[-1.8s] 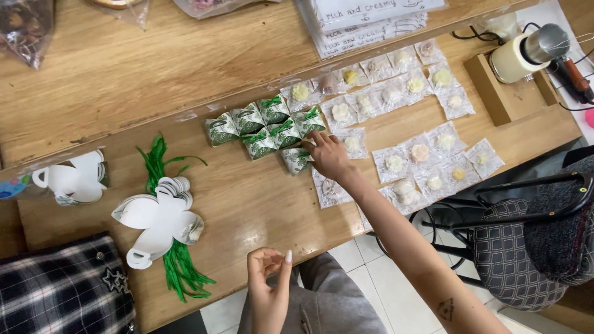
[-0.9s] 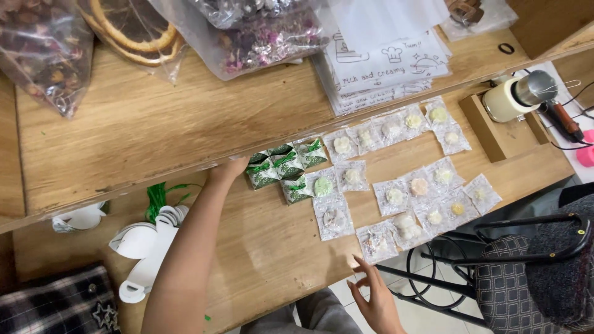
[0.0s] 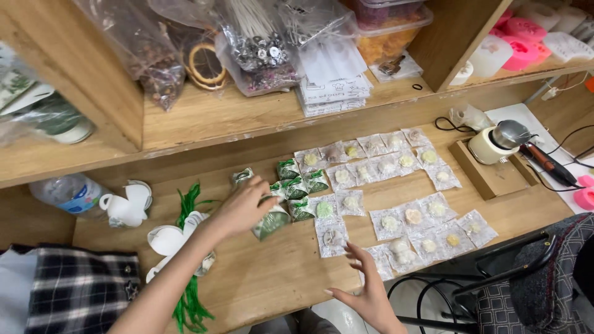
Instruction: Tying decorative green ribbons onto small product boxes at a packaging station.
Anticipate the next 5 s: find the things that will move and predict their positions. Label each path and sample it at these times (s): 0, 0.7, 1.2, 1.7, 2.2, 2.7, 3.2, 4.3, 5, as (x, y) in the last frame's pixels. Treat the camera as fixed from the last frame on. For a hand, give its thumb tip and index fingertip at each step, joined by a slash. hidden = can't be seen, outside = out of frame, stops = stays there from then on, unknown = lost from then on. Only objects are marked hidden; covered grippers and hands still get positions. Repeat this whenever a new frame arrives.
large green leaf-print gift box: (270, 221) (252, 253) (168, 108) (182, 106) stops
green satin ribbon strand: (208, 201) (208, 201) (208, 201) (208, 201) (208, 201) (208, 201) (204, 198) (204, 193) (191, 200)
left hand: (278, 197)/(262, 199) (240, 271)/(219, 242) outside unknown
right hand: (333, 287)/(350, 244) (258, 289)/(266, 215) (167, 137)/(170, 81) (173, 171)/(175, 150) (257, 266)/(257, 255) (225, 252)/(232, 236) (229, 209)/(236, 196) (225, 200)/(229, 183) (220, 171)/(220, 177)

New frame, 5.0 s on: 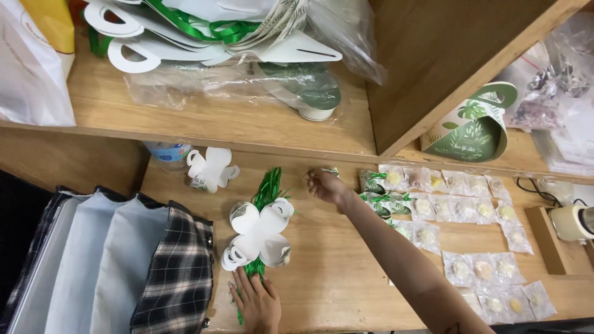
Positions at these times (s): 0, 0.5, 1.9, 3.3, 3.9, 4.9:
large green leaf-print gift box: (467, 128) (467, 128) (467, 128) (467, 128) (467, 128) (526, 143)
green satin ribbon strand: (285, 193) (282, 174) (593, 300) outside outside outside
left hand: (264, 278)/(255, 274) (265, 280)/(257, 276) (275, 306)/(262, 306) outside (510, 324)/(499, 287) (548, 136)/(542, 96)
right hand: (312, 168)/(312, 175) (307, 148)/(301, 153) outside outside outside (587, 139)/(577, 154)

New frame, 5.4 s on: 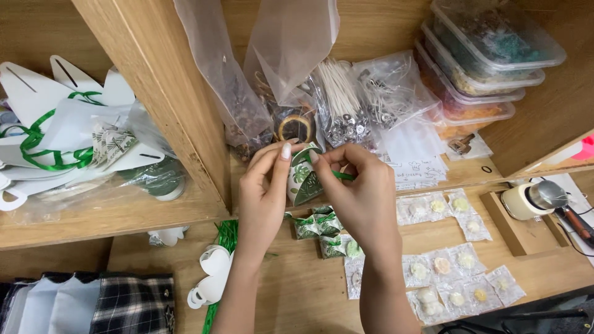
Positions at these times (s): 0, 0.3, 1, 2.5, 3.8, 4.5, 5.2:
large green leaf-print gift box: (303, 176) (307, 179) (307, 179) (317, 184) (315, 191) (317, 188) (308, 188)
green satin ribbon strand: (340, 174) (344, 177) (288, 163) (323, 143) (276, 142) (338, 188) (344, 185)
left hand: (287, 152)/(298, 146) (292, 151)/(294, 150) (240, 157)/(253, 161) (317, 180)/(296, 150) (306, 182)/(299, 156) (308, 180)/(296, 173) (291, 168)/(295, 167)
right hand: (316, 158)/(325, 166) (319, 160)/(325, 164) (338, 174)/(336, 159) (354, 126)/(331, 114) (272, 116)/(253, 116) (286, 132)/(270, 136) (357, 111)/(363, 93)

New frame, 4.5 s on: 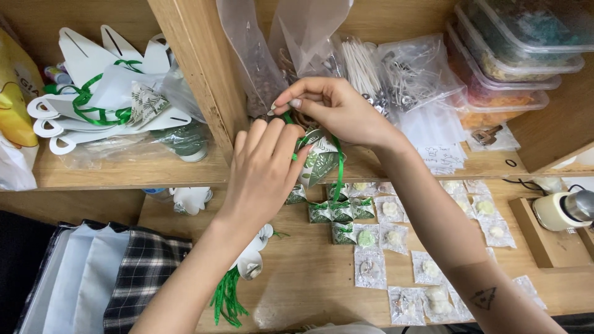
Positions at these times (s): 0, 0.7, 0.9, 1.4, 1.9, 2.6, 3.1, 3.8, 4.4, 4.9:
green satin ribbon strand: (339, 160) (346, 159) (336, 171) (316, 145) (324, 203) (318, 154) (311, 171) (338, 148) (315, 153) (313, 146)
left hand: (310, 149)/(298, 140) (296, 138)/(301, 138) (298, 137)/(303, 138) (303, 138)/(307, 137) (305, 137)/(309, 135) (308, 135)/(311, 136) (304, 136)/(308, 136) (313, 145)/(309, 136) (308, 147)/(297, 137) (306, 150)/(300, 141)
right hand: (294, 103)/(279, 105) (360, 80)/(367, 62) (401, 113)/(362, 114) (391, 117)/(337, 122) (376, 322)/(370, 322) (326, 164)/(329, 143) (318, 168)/(308, 157) (330, 123)/(328, 114) (311, 122)/(305, 114) (310, 116)/(302, 108)

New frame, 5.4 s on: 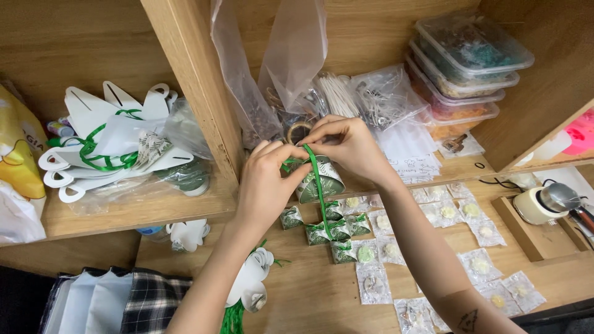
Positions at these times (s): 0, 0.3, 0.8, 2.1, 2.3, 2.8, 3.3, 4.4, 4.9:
green satin ribbon strand: (316, 176) (320, 174) (337, 137) (375, 154) (372, 153) (367, 151) (366, 151) (315, 186) (317, 197)
right hand: (312, 148)/(305, 142) (312, 147)/(305, 140) (346, 107)/(338, 105) (426, 72)/(418, 46) (398, 91)/(399, 67) (395, 198)/(343, 200) (416, 182)/(349, 185) (386, 212)/(325, 218) (319, 274)/(301, 296)

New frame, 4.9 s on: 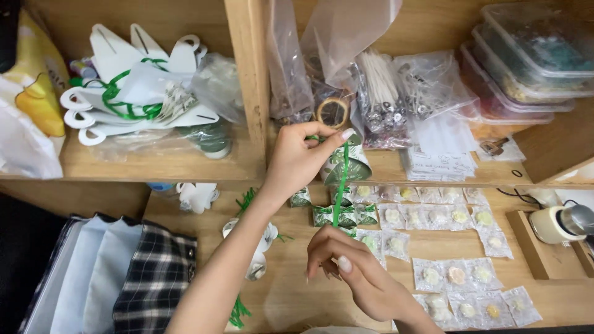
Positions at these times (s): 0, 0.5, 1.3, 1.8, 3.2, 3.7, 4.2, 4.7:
green satin ribbon strand: (343, 181) (335, 195) (346, 160) (343, 172) (340, 172) (352, 153) (342, 156) (353, 149)
right hand: (342, 261)/(315, 278) (294, 318)/(299, 320) (389, 187)/(392, 177) (365, 154)/(361, 139) (356, 159)/(361, 154) (374, 130)/(381, 109) (369, 119)/(376, 101) (355, 123)/(361, 103)

